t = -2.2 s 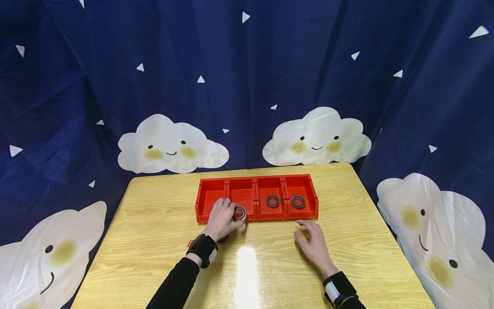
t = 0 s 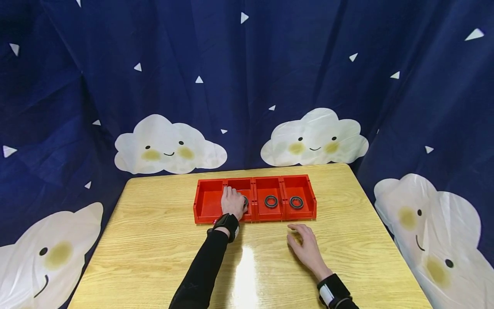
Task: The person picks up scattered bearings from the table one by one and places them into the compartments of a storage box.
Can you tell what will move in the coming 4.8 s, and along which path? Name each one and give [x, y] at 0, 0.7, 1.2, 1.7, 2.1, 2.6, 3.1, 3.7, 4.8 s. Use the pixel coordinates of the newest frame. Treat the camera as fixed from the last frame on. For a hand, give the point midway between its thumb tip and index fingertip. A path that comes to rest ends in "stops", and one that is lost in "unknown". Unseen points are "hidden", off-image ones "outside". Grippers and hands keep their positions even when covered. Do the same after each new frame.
left hand: [244, 203] [241, 206] [245, 201] [246, 201] [241, 205] [224, 215] [221, 228] [215, 231] [222, 239]

